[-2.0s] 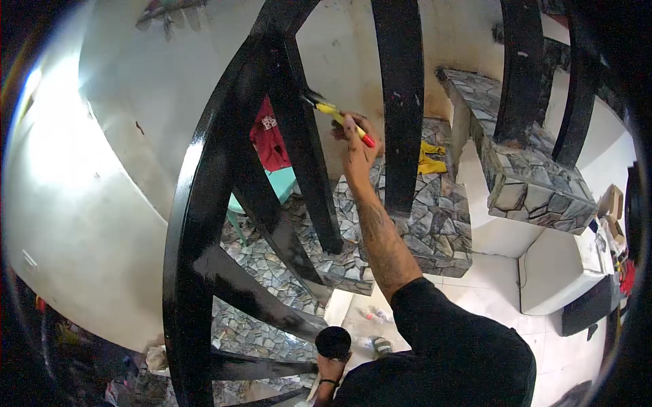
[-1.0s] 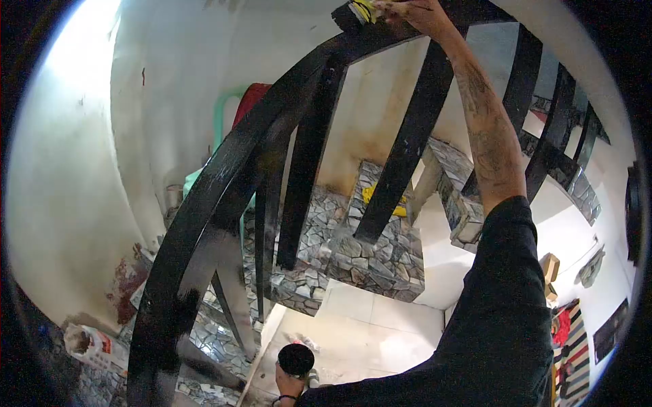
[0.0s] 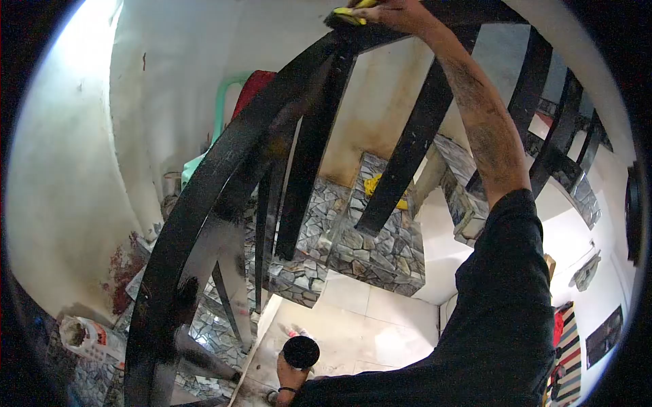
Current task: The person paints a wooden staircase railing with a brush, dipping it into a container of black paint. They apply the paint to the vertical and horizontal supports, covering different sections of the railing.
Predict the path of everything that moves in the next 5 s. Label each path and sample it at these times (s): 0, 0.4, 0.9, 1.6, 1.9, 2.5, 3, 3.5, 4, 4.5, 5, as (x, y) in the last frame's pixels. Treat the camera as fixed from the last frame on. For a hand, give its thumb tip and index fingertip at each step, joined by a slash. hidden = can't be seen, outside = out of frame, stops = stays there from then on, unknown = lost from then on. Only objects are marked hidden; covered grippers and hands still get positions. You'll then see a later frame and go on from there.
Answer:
yellow paintbrush with red tip: (354, 12) (350, 13) (360, 23) (381, 35) (392, 22) (395, 13) (367, 13) (356, 19) (368, 23) (373, 24) (399, 23)
small container of black paint: (301, 353) (304, 354) (306, 354) (310, 355) (310, 354) (310, 355) (308, 354) (311, 352) stops
left hand: (312, 364)/(293, 348) (315, 364)/(296, 349) (317, 364)/(296, 349) (319, 364)/(298, 348) (319, 364)/(299, 348) (319, 364)/(300, 349) (316, 363)/(298, 349) (319, 361)/(300, 347) (320, 358)/(301, 343) stops
right hand: (351, 13)/(357, 12) (341, 16)/(347, 14) (349, 25)/(356, 22) (375, 37)/(386, 30) (380, 20)/(391, 19) (386, 13)/(404, 12) (357, 8)/(366, 9) (351, 16)/(362, 18) (362, 24)/(370, 22) (373, 16)/(382, 20) (384, 22)/(396, 21)

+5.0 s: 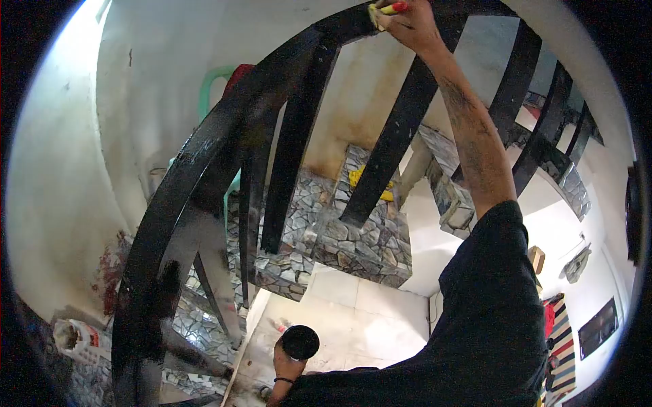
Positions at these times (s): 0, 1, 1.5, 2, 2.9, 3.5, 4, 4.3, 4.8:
yellow paintbrush with red tip: (382, 12) (384, 26) (400, 26) (431, 63) (490, 9) (496, 11) (486, 12) (482, 11) (428, 20)
left hand: (307, 352)/(292, 337) (310, 350)/(293, 335) (311, 350)/(295, 333) (307, 343)/(294, 329) (308, 337)/(298, 324) (310, 333)/(301, 320) (312, 335)/(302, 322) (313, 339)/(304, 325) (315, 347)/(306, 332)
right hand: (367, 11)/(379, 11) (383, 16)/(396, 16) (397, 18)/(405, 16) (430, 70)/(432, 58) (490, 14)/(488, 7) (495, 16)/(496, 10) (482, 14)/(483, 10) (481, 10)/(482, 4) (423, 23)/(426, 18)

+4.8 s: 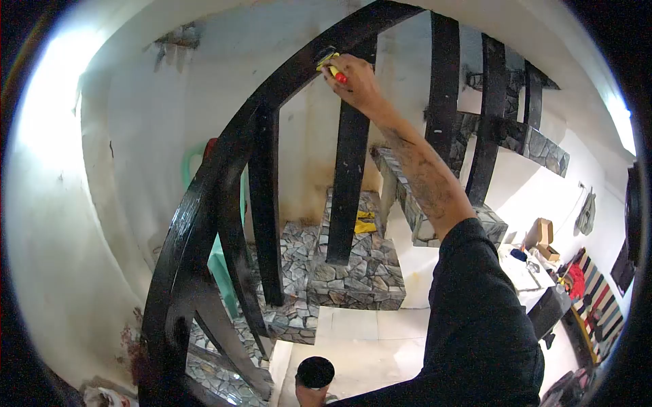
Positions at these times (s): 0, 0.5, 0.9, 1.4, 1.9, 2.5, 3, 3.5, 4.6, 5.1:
yellow paintbrush with red tip: (330, 64) (324, 63) (338, 40) (294, 84) (298, 69) (318, 41) (334, 37) (329, 40) (288, 70) (335, 58)
left hand: (329, 380)/(317, 369) (328, 382)/(312, 370) (325, 384)/(302, 371) (326, 384)/(304, 373) (322, 385)/(299, 375) stops
right hand: (326, 69)/(328, 62) (314, 67)/(317, 60) (327, 51)/(330, 41) (292, 92)/(290, 80) (300, 70)/(293, 63) (310, 38)/(314, 36) (330, 36)/(332, 32) (326, 54)/(327, 43) (289, 62)/(293, 61) (338, 67)/(333, 59)

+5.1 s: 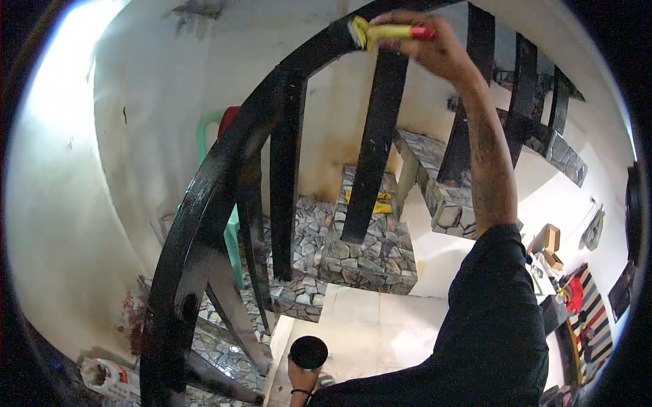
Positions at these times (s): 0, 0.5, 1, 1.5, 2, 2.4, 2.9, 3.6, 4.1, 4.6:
yellow paintbrush with red tip: (382, 32) (423, 122) (423, 68) (450, 37) (442, 17) (441, 13) (416, 26) (391, 42) (397, 39) (417, 26)
left hand: (322, 364)/(301, 352) (327, 371)/(321, 358) (324, 366)/(313, 353) (324, 364)/(315, 353) (326, 354)/(315, 343) stops
right hand: (384, 40)/(379, 32) (439, 126)/(424, 113) (424, 91)/(420, 69) (447, 47)/(450, 31) (436, 23)/(442, 12) (435, 20)/(443, 12) (409, 30)/(415, 23) (387, 54)/(388, 38) (390, 49)/(392, 33) (408, 36)/(412, 27)

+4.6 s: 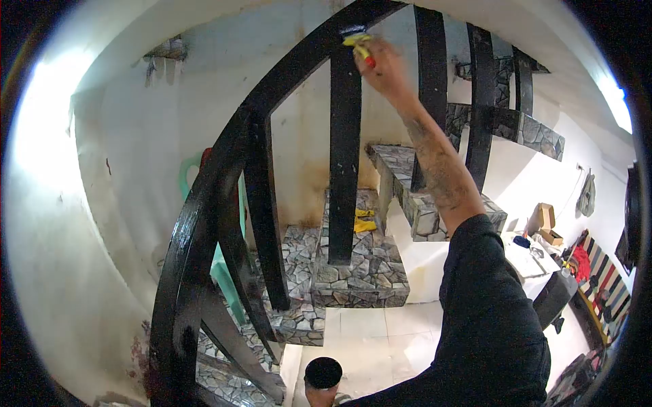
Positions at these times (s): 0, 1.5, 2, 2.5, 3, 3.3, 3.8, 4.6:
yellow paintbrush with red tip: (359, 45) (289, 97) (271, 101) (309, 39) (269, 100) (321, 63) (388, 34) (407, 21)
right hand: (352, 57)/(355, 47) (296, 101)/(293, 90) (275, 107)/(270, 97) (305, 52)/(306, 38) (272, 109)/(267, 97) (323, 73)/(319, 62) (390, 42)/(389, 29) (410, 30)/(409, 19)

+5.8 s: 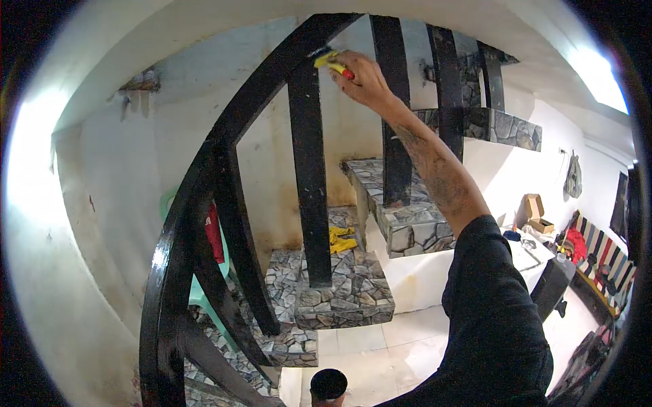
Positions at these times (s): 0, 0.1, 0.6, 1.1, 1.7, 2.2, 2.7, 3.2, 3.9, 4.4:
yellow paintbrush with red tip: (330, 63) (329, 62) (303, 75) (296, 50) (286, 54) (295, 125) (295, 99) (338, 56) (317, 77) (307, 85)
right hand: (335, 69)/(329, 57) (333, 69)/(329, 55) (304, 83)/(303, 71) (295, 62)/(295, 48) (279, 71)/(284, 56) (304, 137)/(299, 119) (296, 114)/(293, 98) (338, 69)/(339, 54) (323, 85)/(318, 74) (307, 101)/(304, 85)

